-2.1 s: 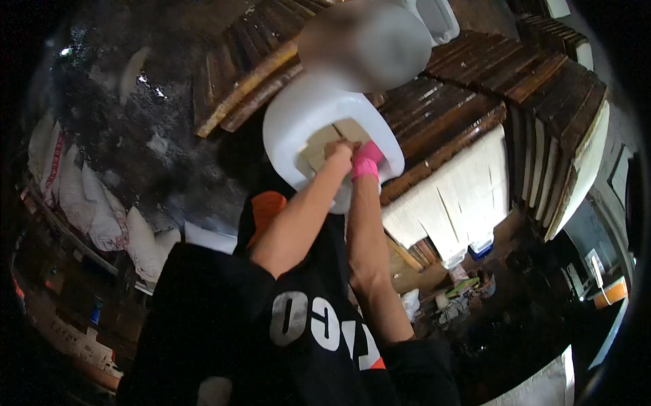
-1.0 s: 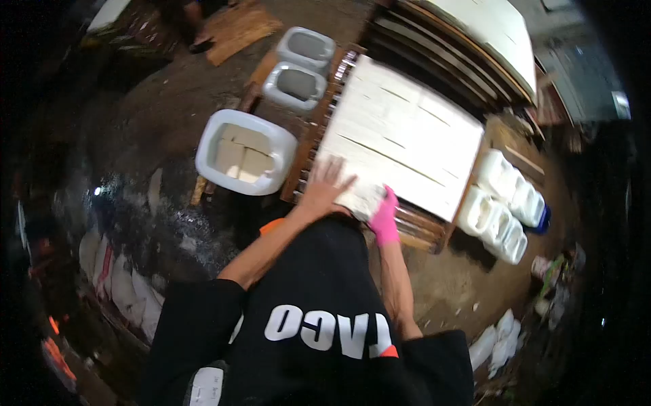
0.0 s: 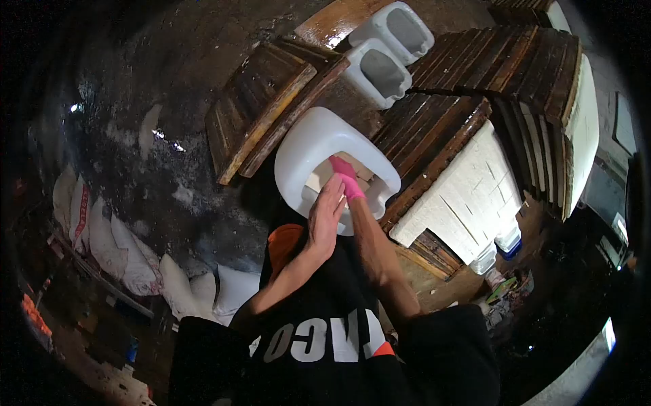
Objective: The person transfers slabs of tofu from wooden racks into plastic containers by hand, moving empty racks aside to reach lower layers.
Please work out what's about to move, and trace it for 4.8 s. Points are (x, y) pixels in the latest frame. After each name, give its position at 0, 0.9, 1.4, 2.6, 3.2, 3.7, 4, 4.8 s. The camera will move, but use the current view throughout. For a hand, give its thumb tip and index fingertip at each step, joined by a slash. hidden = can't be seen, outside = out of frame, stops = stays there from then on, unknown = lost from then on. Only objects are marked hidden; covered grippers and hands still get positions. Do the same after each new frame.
white tofu slab: hidden hidden hidden hidden (451, 231) (451, 231) (454, 242) (338, 168)
left hand: (327, 188)/(335, 176) (497, 385)/(503, 377) (495, 373)/(506, 357) (336, 182)/(335, 198) (362, 173)/(354, 161) (409, 227)/(399, 208) (426, 237)/(416, 217) (328, 151)/(327, 148)
right hand: (336, 161)/(342, 160) (474, 247)/(475, 240) (479, 253)/(472, 241) (356, 169)/(363, 172) (471, 248)/(472, 241) (466, 223)/(457, 214) (469, 243)/(463, 233) (337, 143)/(333, 137)

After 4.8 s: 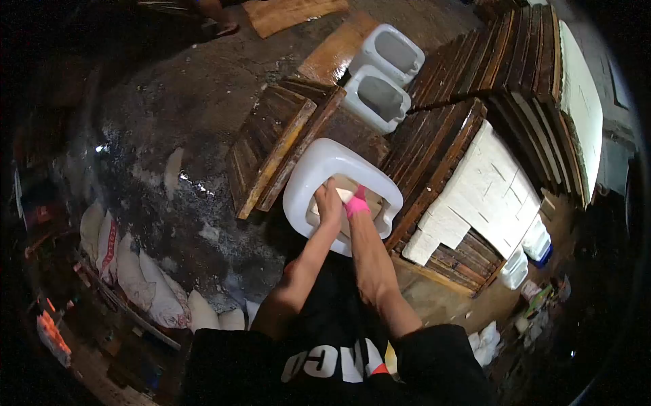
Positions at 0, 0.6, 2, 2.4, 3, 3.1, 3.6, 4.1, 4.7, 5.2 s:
white tofu slab: (450, 229) (450, 229) (433, 232) hidden hidden hidden hidden hidden hidden hidden
white tofu slab: (420, 249) (420, 249) (420, 249) (420, 249) (420, 249) (420, 249) (419, 243) (442, 217) (432, 232) (355, 211)
left hand: (329, 178)/(330, 175) (316, 165)/(323, 162) (440, 251)/(419, 226) (314, 200)/(324, 190) (311, 169)/(314, 149) (372, 190)/(376, 169) (424, 253)/(418, 230) (438, 239)/(443, 195) (416, 261)/(416, 222) (355, 189)/(347, 185)
right hand: (340, 170)/(338, 166) (335, 163)/(343, 156) (457, 252)/(445, 235) (302, 176)/(303, 172) (348, 197)/(347, 192) (416, 226)/(416, 213) (432, 241)/(428, 231) (449, 212)/(448, 204) (431, 238)/(429, 225) (354, 200)/(361, 189)

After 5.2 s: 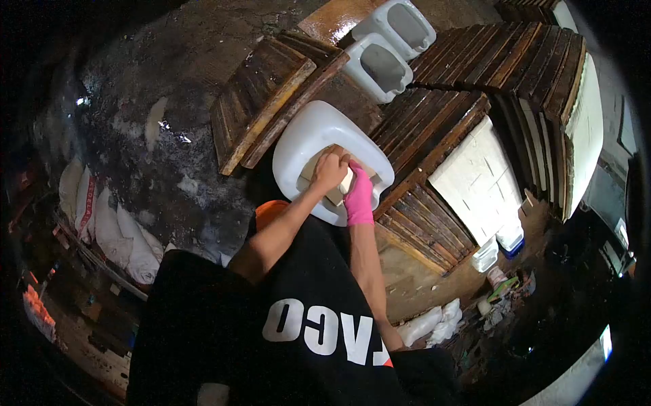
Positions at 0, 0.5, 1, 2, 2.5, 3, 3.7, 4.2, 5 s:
white tofu slab: hidden hidden hidden (476, 219) (483, 222) (439, 238) hidden hidden hidden
white tofu slab: hidden hidden hidden hidden hidden (472, 212) (472, 212) (472, 212) (464, 201)
left hand: (350, 159)/(340, 153) (359, 156)/(357, 154) (357, 165)/(346, 166) (346, 157)/(343, 148) (392, 194)/(384, 178) (439, 252)/(431, 224) (325, 175)/(332, 165) (349, 155)/(344, 140) (430, 224)/(426, 208)
right hand: (346, 169)/(353, 159) (358, 151)/(367, 143) (362, 174)/(369, 167) (484, 226)/(491, 225) (497, 226)/(491, 216) (458, 262)/(456, 239) (333, 150)/(330, 155) (474, 220)/(467, 210) (482, 207)/(476, 200)

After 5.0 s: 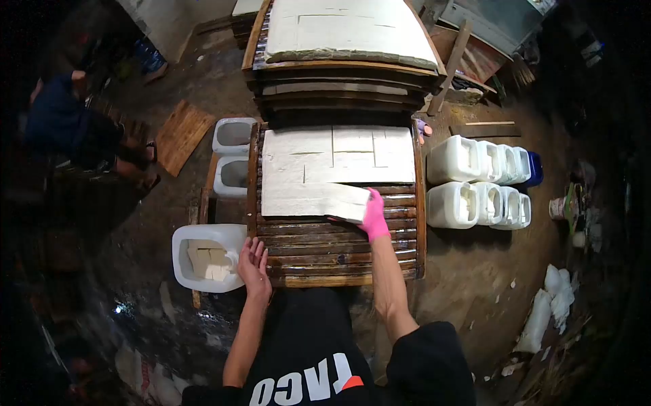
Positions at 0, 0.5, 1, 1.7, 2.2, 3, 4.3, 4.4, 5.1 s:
white tofu slab: (346, 202) (208, 250) hidden hidden hidden hidden hidden hidden hidden
white tofu slab: (291, 201) (291, 201) (291, 201) (291, 201) (293, 191) (220, 263) hidden hidden hidden
left hand: (244, 247)/(249, 239) (204, 261)/(203, 252) (230, 259)/(246, 259) (193, 245)/(197, 241) (288, 210)/(258, 179) (193, 247)/(192, 235) (218, 245)/(220, 245) (206, 242)/(209, 239) (195, 246)/(200, 244)
right hand: (369, 188)/(357, 189) (209, 255)/(200, 246) (227, 252)/(239, 257) (222, 230)/(221, 226) (328, 180)/(315, 178) (295, 258)/(284, 255) (218, 236)/(225, 238) (217, 238)/(224, 240) (407, 171)/(414, 160)

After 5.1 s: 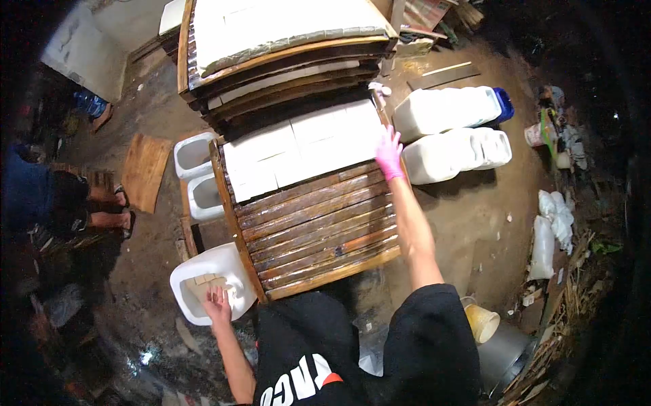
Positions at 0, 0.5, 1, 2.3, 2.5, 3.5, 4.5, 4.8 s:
white tofu slab: (362, 147) (361, 152) (293, 281) hidden hidden hidden hidden hidden
white tofu slab: hidden hidden hidden hidden hidden (363, 162) (343, 171) (261, 264)
left hand: (204, 292)/(207, 287) (213, 298)/(215, 293) (217, 307)/(225, 298) (237, 285)/(240, 282) (235, 284)/(240, 281) (229, 278)/(230, 273) (217, 284)/(220, 280) (213, 305)/(215, 296)
right hand: (380, 143)/(383, 130) (365, 145)/(360, 141) (283, 302)/(282, 285) (225, 279)/(232, 272) (227, 295)/(233, 286) (368, 160)/(373, 150) (345, 176)/(350, 163) (270, 257)/(264, 251)

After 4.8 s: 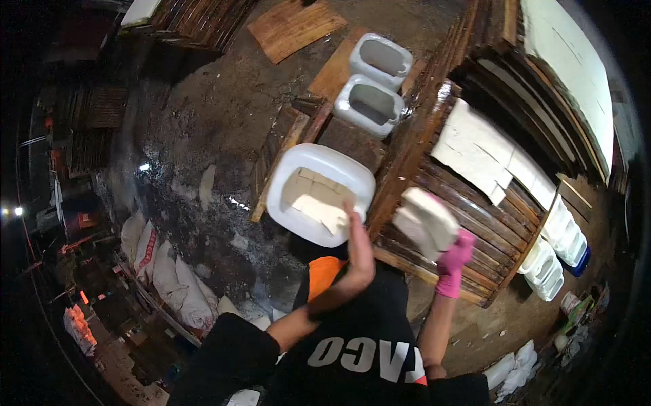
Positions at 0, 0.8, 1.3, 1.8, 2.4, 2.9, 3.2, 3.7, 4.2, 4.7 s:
white tofu slab: (489, 177) (489, 177) (489, 177) (481, 162) (484, 198) (320, 202) hidden hidden hidden hidden
white tofu slab: hidden hidden (452, 150) (452, 150) (452, 150) (452, 150) (452, 150) (452, 150) (454, 146) (383, 204)
left hand: (347, 216)/(341, 202) (246, 180)/(257, 170) (254, 162)/(258, 154) (464, 176)/(462, 131) (481, 214)/(476, 172) (316, 199)/(320, 199) (291, 197)/(303, 193) (355, 158)/(349, 140) (444, 162)/(442, 120) (387, 214)/(356, 194)
right hand: (447, 227)/(436, 213) (312, 175)/(315, 177) (305, 183)/(310, 186) (495, 172)/(500, 166) (508, 203)/(493, 190) (316, 183)/(315, 187) (331, 195)/(336, 196) (428, 183)/(420, 176) (477, 140)/(459, 136) (408, 197)/(384, 184)

